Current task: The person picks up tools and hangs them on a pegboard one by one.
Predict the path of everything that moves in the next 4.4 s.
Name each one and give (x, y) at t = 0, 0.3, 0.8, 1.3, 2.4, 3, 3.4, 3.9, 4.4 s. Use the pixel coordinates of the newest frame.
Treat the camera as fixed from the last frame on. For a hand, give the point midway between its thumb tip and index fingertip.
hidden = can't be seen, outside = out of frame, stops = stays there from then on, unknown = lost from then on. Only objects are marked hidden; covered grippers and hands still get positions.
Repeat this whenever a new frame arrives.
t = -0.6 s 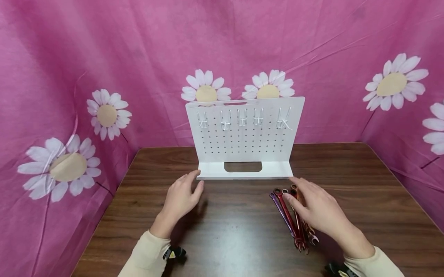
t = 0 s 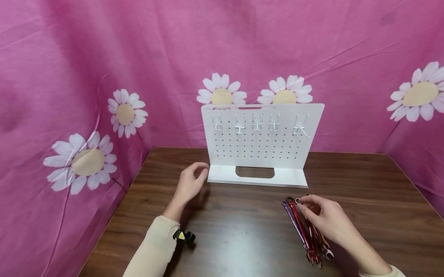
purple wrench: (296, 225) (296, 225) (296, 225) (292, 217) (291, 226) (290, 224) (288, 214) (283, 206) (271, 195)
left hand: (211, 169) (208, 160) (207, 153) (210, 148) (215, 147) stops
right hand: (304, 206) (302, 214) (299, 222) (296, 225) (297, 228) (294, 223) (290, 213) (285, 202) (273, 193)

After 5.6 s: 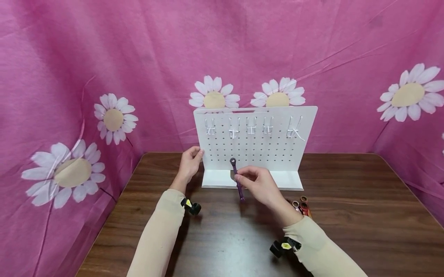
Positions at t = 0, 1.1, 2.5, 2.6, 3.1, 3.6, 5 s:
purple wrench: (238, 180) (214, 162) (212, 148) (213, 147) (212, 144) stops
right hand: (240, 178) (216, 157) (214, 144) (215, 143) (217, 142) (219, 148) (249, 164)

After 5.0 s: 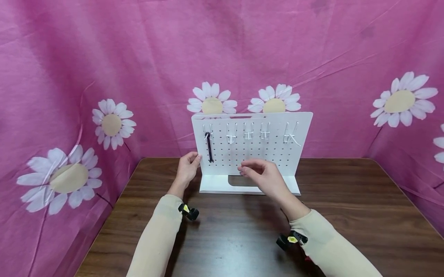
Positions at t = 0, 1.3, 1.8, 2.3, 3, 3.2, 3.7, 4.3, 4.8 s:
dark red wrench: (293, 224) (293, 224) (293, 224) (293, 224) (293, 224) (293, 224) (301, 230) (303, 227) (301, 222)
right hand: (246, 168) (279, 188) (287, 199) (292, 213) (297, 226) (297, 228) (298, 233) (299, 230) (295, 224)

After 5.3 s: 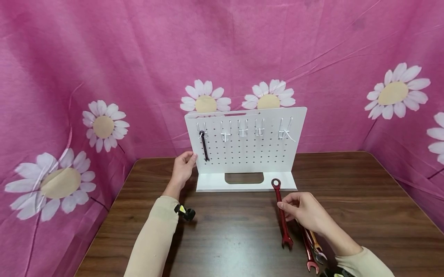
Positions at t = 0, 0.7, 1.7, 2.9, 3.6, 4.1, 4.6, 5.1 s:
dark red wrench: (282, 213) (266, 198) (246, 178) (230, 169) (229, 162) (227, 155) (227, 151) (227, 151)
right hand: (284, 210) (269, 194) (250, 177) (233, 166) (232, 159) (231, 153) (237, 155) (245, 163)

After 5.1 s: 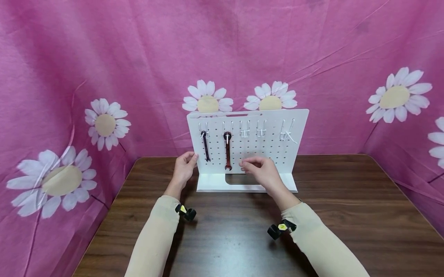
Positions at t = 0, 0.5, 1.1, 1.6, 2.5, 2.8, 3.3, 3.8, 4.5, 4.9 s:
right hand: (247, 163) (254, 171) (267, 181) (277, 189) (297, 203) (303, 209) (309, 219) (310, 231) (307, 233) (305, 230)

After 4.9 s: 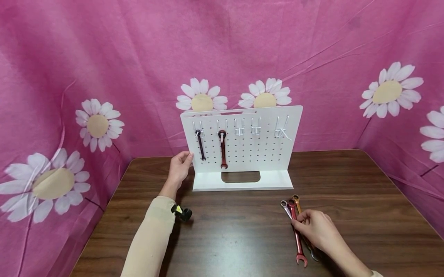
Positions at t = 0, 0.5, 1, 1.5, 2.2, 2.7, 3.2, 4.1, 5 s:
larger red wrench: (296, 232) (299, 230) (302, 227) (298, 222) (289, 212) (282, 203) (276, 195) (263, 184) (250, 168)
right hand: (301, 226) (301, 223) (303, 221) (300, 216) (291, 203) (284, 196) (278, 189) (265, 177) (254, 163)

